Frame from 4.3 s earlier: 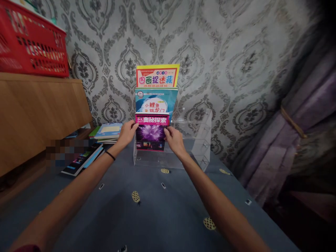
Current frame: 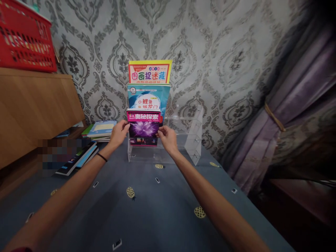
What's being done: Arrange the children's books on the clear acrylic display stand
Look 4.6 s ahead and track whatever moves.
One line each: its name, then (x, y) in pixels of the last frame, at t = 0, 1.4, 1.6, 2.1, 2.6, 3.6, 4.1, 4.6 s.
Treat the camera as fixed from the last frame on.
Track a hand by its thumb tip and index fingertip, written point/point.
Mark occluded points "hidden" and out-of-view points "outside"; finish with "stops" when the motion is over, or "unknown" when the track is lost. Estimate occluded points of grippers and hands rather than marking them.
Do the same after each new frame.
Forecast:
blue Earth book with black back cover: (75, 159) (75, 159) (75, 159) (75, 159) (62, 158) (92, 195) (105, 198) (101, 198)
left hand: (129, 125)/(129, 127) (131, 127)/(131, 126) (130, 127)/(130, 127) (114, 143)/(115, 141) (79, 162)/(72, 153) (76, 223)/(99, 198) (93, 231)/(112, 209) (105, 196)/(112, 181)
right hand: (157, 131)/(158, 131) (160, 134)/(157, 134) (160, 134)/(157, 133) (159, 149)/(156, 148) (148, 171)/(145, 171) (147, 174)/(143, 174) (139, 181)/(135, 181) (111, 190)/(106, 179)

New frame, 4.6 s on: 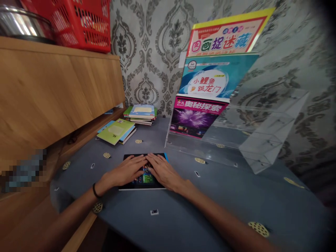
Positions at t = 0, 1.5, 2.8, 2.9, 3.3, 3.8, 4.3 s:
blue Earth book with black back cover: (143, 172) (148, 170) (154, 185) (155, 185) (155, 182) (161, 176) (165, 176)
left hand: (144, 171)/(149, 161) (141, 165)/(145, 159) (146, 169)/(149, 163) (147, 169)/(150, 162) (149, 166)/(148, 166) (156, 162)/(157, 164) (163, 161)/(164, 164)
right hand: (149, 168)/(144, 157) (159, 166)/(159, 157) (179, 176)/(173, 167) (179, 177)/(173, 168) (178, 175)/(173, 164) (175, 159)/(171, 151) (173, 161)/(168, 153)

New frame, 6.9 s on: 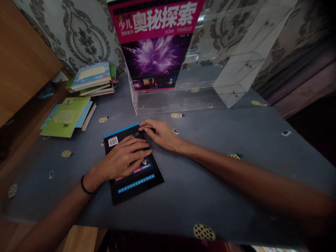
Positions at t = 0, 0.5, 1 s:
left hand: (143, 157)/(153, 154) (149, 173)/(162, 172) (155, 183)/(165, 179)
right hand: (145, 128)/(139, 128) (145, 128)/(138, 128) (142, 133)/(136, 135)

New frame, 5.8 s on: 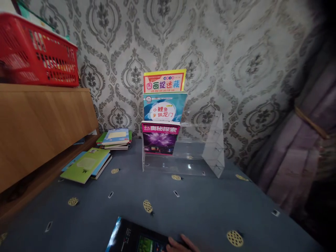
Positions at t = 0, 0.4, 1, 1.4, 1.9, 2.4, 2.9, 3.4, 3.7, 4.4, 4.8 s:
blue Earth book with black back cover: hidden (150, 234) (136, 210) (135, 212) stops

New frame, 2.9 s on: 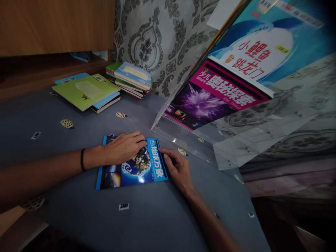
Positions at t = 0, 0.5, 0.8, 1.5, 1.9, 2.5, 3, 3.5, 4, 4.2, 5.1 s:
left hand: (139, 147)/(144, 146) (139, 149)/(151, 146) (142, 144)/(159, 143) (148, 141)/(159, 139) (159, 164)/(161, 158) (162, 188)/(170, 177) (159, 194)/(169, 182) (160, 185)/(170, 191) (148, 150)/(151, 150) (148, 151)/(150, 150) (141, 214)/(144, 183)
right hand: (164, 154)/(158, 151) (168, 162)/(161, 159) (163, 167)/(160, 158) (163, 143)/(156, 136) (160, 144)/(152, 138) (160, 145)/(153, 137) (159, 146)/(153, 137) (158, 146)/(152, 138) (159, 157)/(156, 144) (160, 168)/(155, 155) (162, 172)/(156, 157)

